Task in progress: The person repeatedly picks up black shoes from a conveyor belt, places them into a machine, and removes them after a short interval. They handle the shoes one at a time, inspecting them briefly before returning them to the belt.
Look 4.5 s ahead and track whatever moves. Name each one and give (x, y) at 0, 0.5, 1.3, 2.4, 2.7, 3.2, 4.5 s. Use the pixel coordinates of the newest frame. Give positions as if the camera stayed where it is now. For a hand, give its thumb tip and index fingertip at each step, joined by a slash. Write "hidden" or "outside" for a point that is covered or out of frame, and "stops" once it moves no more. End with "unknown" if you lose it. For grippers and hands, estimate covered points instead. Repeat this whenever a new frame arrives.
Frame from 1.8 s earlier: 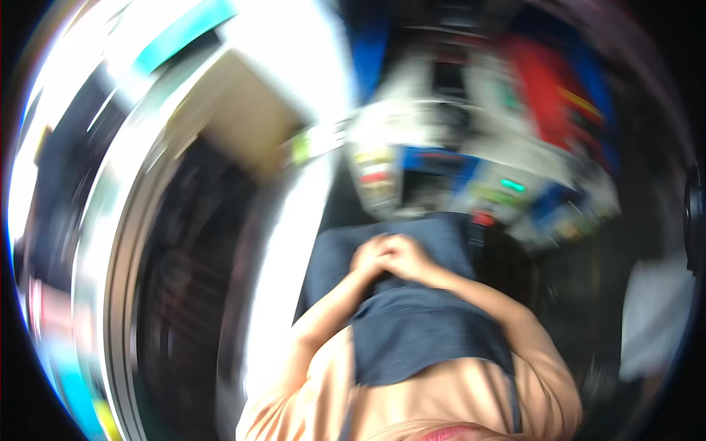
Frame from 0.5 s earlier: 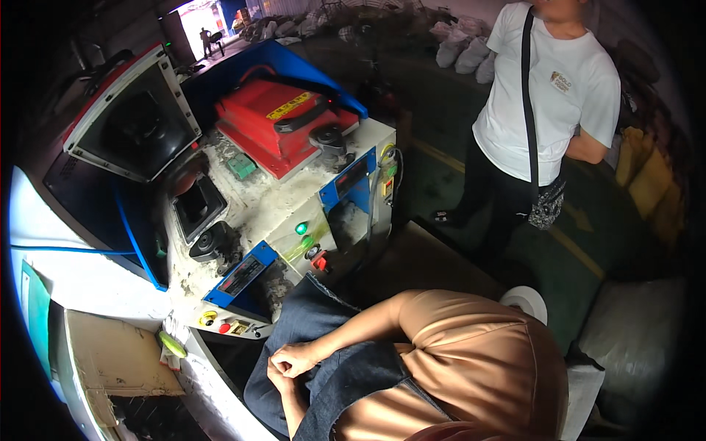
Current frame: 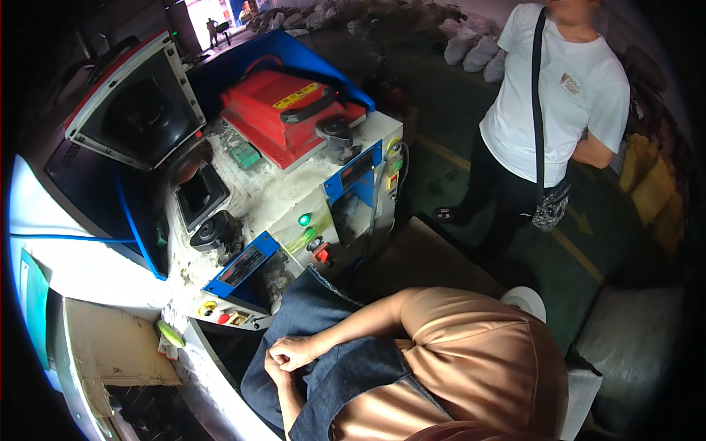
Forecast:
black shoe on green last: hidden hidden hidden outside outside (279, 343) (194, 177)
left hand: (278, 348)/(281, 350) (284, 349)/(283, 349) (283, 336)/(281, 335) outside outside (236, 375)/(214, 336) (226, 374)/(217, 373)
right hand: (285, 368)/(279, 361) (285, 367)/(281, 359) (285, 352)/(278, 349) (288, 312)/(284, 310) (229, 350)/(226, 349) (290, 300)/(269, 311) (193, 193)/(182, 170)

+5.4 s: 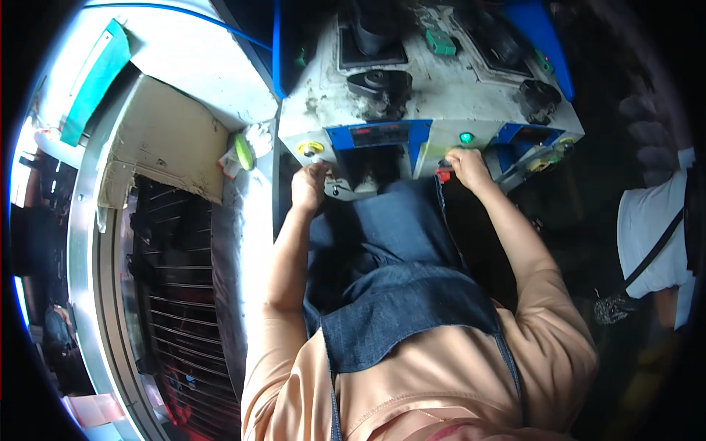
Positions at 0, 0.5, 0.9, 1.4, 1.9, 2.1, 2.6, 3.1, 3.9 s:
left hand: (326, 168)/(326, 169) (295, 207)/(293, 211) (256, 259)/(249, 256) (260, 253)/(258, 257) (262, 247)/(261, 252) (262, 247)/(260, 253) (262, 250)/(260, 255) (262, 250)/(260, 256) (257, 256)/(254, 262)
right hand: (448, 158)/(448, 156) (440, 181)/(440, 179) (391, 202)/(394, 202) (400, 199)/(401, 198) (401, 192)/(401, 192) (402, 192)/(402, 193) (405, 194)/(404, 194) (405, 194)/(404, 195) (402, 202)/(404, 204)

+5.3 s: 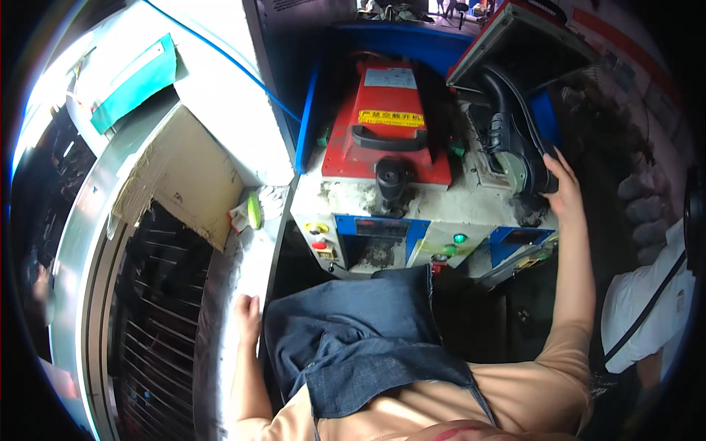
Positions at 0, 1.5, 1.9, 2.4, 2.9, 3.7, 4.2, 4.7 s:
black shoe on green last: (516, 132) (155, 438) hidden hidden hidden hidden hidden hidden
left hand: (259, 299)/(257, 305) (164, 431)/(159, 437) (216, 343)/(218, 346) (235, 339)/(232, 346) stops
right hand: (546, 155)/(538, 144) (375, 273)/(371, 267) (372, 274)/(363, 268) (385, 280)/(375, 272) (394, 280)/(382, 269) (394, 281)/(382, 267) (399, 280)/(383, 267) (399, 278)/(383, 266)

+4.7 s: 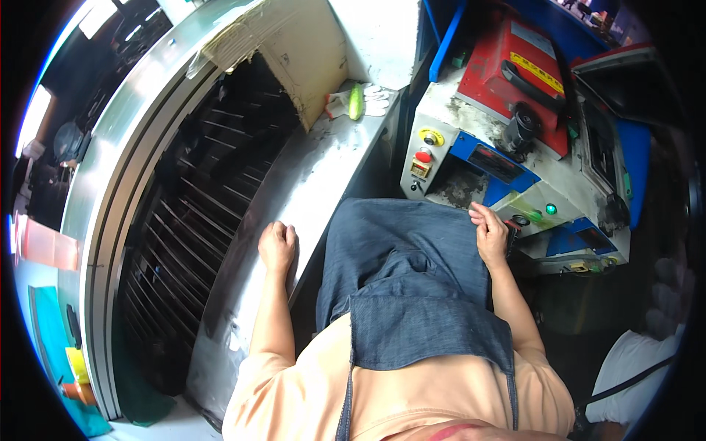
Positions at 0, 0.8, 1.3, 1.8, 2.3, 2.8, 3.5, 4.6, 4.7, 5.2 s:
black shoe on green last: hidden hidden hidden hidden (184, 228) (218, 220) (314, 200) (618, 142) (616, 138) (601, 143)
left hand: (291, 228)/(284, 234) (292, 228)/(284, 233) (292, 228)/(285, 233) (296, 225)/(290, 231) (196, 227)/(187, 233) (170, 195)/(158, 198) (298, 227)/(306, 197) (336, 183)/(327, 171) (333, 183)/(326, 173) (330, 183)/(323, 172)
right hand: (483, 222)/(475, 204) (485, 220)/(477, 202) (486, 221)/(477, 203) (490, 215)/(480, 199) (481, 210)/(475, 197) (468, 214)/(467, 203) (454, 196)/(419, 192) (623, 150)/(632, 139) (617, 143)/(629, 128) (601, 158)/(610, 134)

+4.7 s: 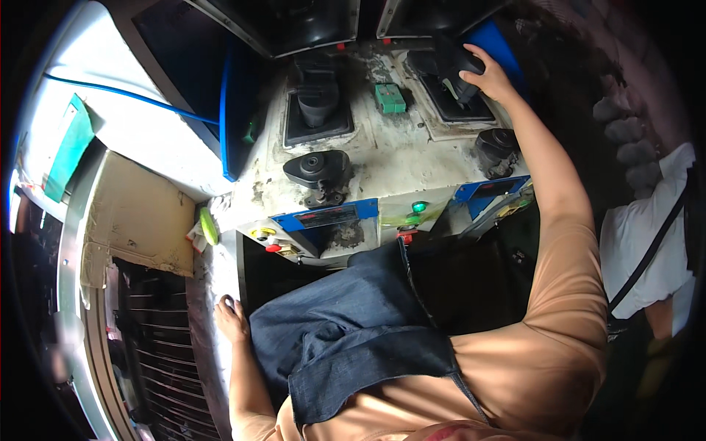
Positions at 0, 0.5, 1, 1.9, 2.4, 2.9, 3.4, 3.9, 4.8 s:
black shoe on green last: (317, 90) (317, 90) (317, 90) (317, 90) (317, 90) (317, 90) (317, 90) (317, 90) (330, 84)
black shoe on green last: (455, 66) (446, 83) (467, 87) (467, 87) (467, 87) (467, 87) hidden hidden hidden
left hand: (237, 303)/(226, 298) (235, 303)/(226, 298) (256, 270)/(257, 266) (354, 243)/(356, 244) (247, 293)/(254, 299) (414, 222)/(413, 222) (371, 247)/(373, 245) (224, 313)/(224, 320) (237, 319)/(236, 324)
right hand: (459, 71)/(464, 43) (456, 97)/(450, 65) (506, 161)/(506, 148) (494, 235)/(492, 239) (485, 227)/(484, 234) (514, 200)/(515, 202) (494, 229)/(494, 230) (437, 271)/(435, 271) (323, 80)/(339, 67)

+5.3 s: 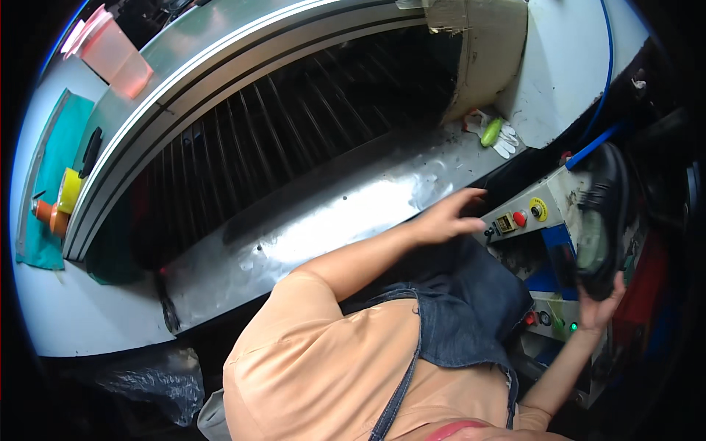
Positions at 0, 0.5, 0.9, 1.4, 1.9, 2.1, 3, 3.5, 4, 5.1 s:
black shoe on green last: (600, 220) (334, 180) (175, 192) hidden hidden hidden hidden hidden hidden hidden
left hand: (476, 225)/(478, 192) (308, 173)/(328, 164) (193, 190)/(189, 190) (234, 176)/(226, 169) (407, 189)/(401, 190) (408, 194)/(400, 191) unknown
right hand: (619, 273)/(608, 254) (491, 234)/(489, 196) (514, 260)/(511, 249) (512, 282)/(514, 272) (510, 284)/(514, 280) (515, 291)/(519, 289) (514, 291)/(516, 290) (517, 294)/(519, 293) (516, 292)/(517, 290) (519, 297)/(520, 296)

